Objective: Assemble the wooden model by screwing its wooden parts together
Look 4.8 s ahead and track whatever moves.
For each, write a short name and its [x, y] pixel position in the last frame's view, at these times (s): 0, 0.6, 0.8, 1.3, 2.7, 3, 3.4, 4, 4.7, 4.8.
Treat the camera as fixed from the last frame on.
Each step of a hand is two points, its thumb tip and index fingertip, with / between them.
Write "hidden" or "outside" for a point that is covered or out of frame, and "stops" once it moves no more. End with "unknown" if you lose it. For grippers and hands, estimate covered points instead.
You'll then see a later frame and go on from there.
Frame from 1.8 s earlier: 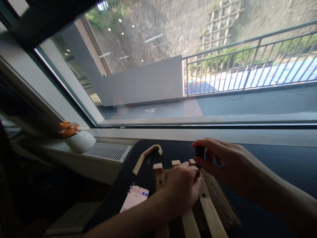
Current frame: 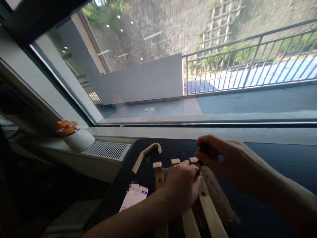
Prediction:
left hand: [199, 175]/[200, 179] [200, 174]/[201, 178] [200, 174]/[201, 178] [197, 177]/[203, 179] [203, 195]/[206, 176] [199, 189]/[203, 182] [197, 174]/[199, 180] [198, 174]/[201, 175] [195, 182]/[199, 183] [197, 191]/[200, 186]
right hand: [197, 155]/[196, 149] [199, 158]/[193, 149] [198, 160]/[189, 150] [199, 157]/[194, 152] [199, 162]/[198, 162] [199, 160]/[199, 160] [199, 158]/[198, 159] [199, 157]/[197, 159] [201, 157]/[187, 144] [201, 156]/[188, 143]

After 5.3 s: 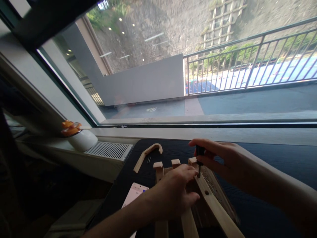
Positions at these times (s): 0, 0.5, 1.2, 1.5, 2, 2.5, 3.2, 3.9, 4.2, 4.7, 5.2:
smartphone with lit timer screen: [131, 200] [131, 200] [131, 200] [131, 200] [131, 200] [129, 212] [139, 188] [134, 185] stops
left hand: [199, 197]/[205, 181] [199, 171]/[202, 170] [197, 173]/[204, 173] [192, 174]/[201, 169] [152, 149]/[160, 140] [150, 131]/[157, 126] [154, 112]/[160, 110] [199, 169]/[207, 168] [200, 171]/[205, 171] [203, 171]/[208, 170] [201, 170]/[203, 167]
right hand: [199, 157]/[187, 145] [197, 159]/[189, 151] [195, 161]/[188, 153] [195, 163]/[188, 156] [197, 160]/[188, 149] [198, 159]/[188, 148] [196, 160]/[187, 148] [198, 157]/[188, 147] [199, 159]/[189, 148] [199, 160]/[190, 148] [199, 160]/[190, 151]

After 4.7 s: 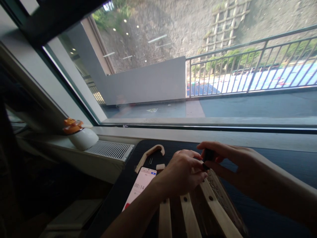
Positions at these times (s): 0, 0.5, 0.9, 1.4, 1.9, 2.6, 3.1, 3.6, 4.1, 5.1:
right hand: [206, 163]/[196, 151] [205, 163]/[196, 154] [204, 163]/[196, 154] [207, 161]/[194, 149] [206, 162]/[195, 150] [207, 157]/[197, 149] [207, 157]/[196, 147] [210, 157]/[198, 148] [208, 155]/[200, 145] [208, 159]/[197, 148]

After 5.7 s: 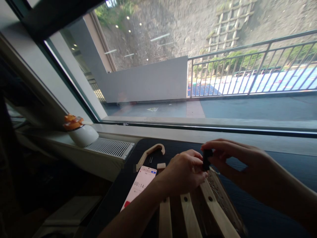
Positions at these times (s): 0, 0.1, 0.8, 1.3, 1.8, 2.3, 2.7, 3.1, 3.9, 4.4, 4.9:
left hand: [208, 175]/[211, 176] [208, 175]/[211, 176] [208, 175]/[211, 177] [212, 175]/[212, 177] [211, 176]/[211, 178] [210, 175]/[212, 175] [209, 175]/[211, 178] [209, 174]/[209, 177] [214, 173]/[212, 169] [215, 171]/[213, 172] [213, 170]/[213, 171]

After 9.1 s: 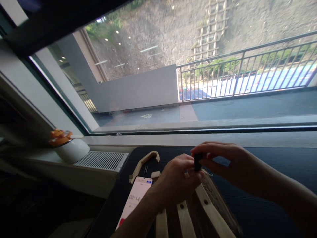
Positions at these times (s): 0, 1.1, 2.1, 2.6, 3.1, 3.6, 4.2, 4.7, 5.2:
black stubby screwdriver: [198, 162] [193, 157] [198, 159] stops
left hand: [202, 174]/[208, 176] [199, 172]/[202, 168] [199, 173]/[205, 176] [201, 173]/[201, 168] [202, 171]/[203, 173] [203, 172]/[205, 174] stops
right hand: [201, 162]/[191, 157] [193, 158]/[187, 150] [198, 161]/[194, 153] [200, 158]/[192, 152] [200, 159]/[192, 153] [200, 159]/[191, 155] [201, 161]/[196, 155] [201, 159]/[191, 153] [201, 160]/[192, 153]

